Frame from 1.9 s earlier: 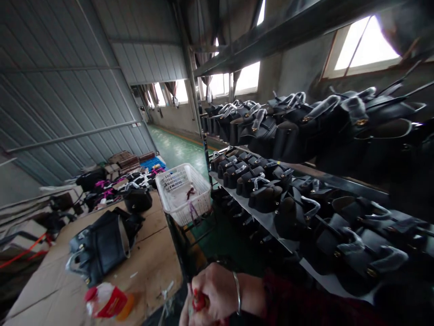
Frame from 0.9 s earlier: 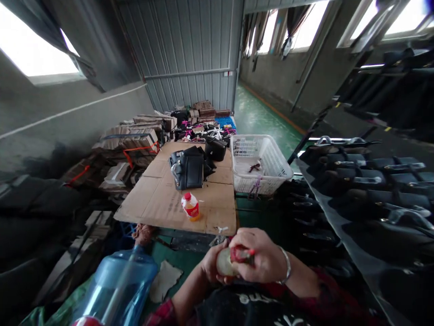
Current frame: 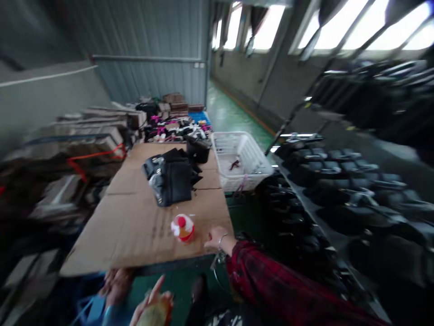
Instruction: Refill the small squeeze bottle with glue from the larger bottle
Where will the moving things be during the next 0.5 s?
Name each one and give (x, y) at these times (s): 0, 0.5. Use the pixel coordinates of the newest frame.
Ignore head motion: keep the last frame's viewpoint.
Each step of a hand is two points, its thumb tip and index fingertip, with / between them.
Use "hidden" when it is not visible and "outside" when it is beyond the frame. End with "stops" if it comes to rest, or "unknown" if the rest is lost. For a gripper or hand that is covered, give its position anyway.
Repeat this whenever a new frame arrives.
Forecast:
small translucent squeeze bottle: (155, 313) (152, 265)
left hand: (161, 277)/(169, 265) (152, 254)/(156, 251)
right hand: (206, 247)/(212, 243) (208, 238)/(211, 239)

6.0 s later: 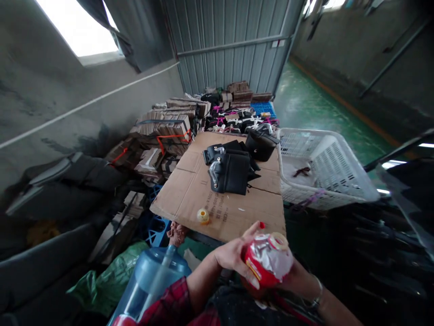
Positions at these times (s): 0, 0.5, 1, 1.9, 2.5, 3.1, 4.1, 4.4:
small translucent squeeze bottle: (203, 216) (203, 216) (223, 216) (325, 279) (321, 278) stops
large glue bottle with red and white label: (266, 263) (288, 255) (332, 263) outside outside outside outside outside
left hand: (259, 302)/(273, 240) (208, 224)/(192, 213) (228, 221)/(221, 209) (326, 301)/(320, 261) (326, 305)/(317, 261) (325, 307)/(315, 262) (329, 311)/(317, 265) (329, 311)/(316, 264)

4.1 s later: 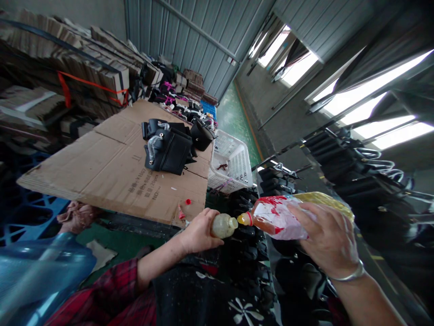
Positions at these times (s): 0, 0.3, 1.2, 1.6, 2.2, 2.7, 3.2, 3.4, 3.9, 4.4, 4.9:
large glue bottle with red and white label: (293, 217) (295, 216) (299, 215) (298, 211) (298, 210) (298, 212) (300, 216) (301, 215) (300, 216) (299, 213) (297, 210)
right hand: (298, 218)/(291, 209) (301, 217)/(293, 208) (305, 215)/(296, 206) (302, 213)/(294, 205) (303, 211)/(292, 204) (303, 214)/(292, 207) (303, 217)/(294, 210) (303, 217)/(293, 211) (302, 216)/(294, 210) (299, 215)/(292, 208) (297, 211)/(290, 205)

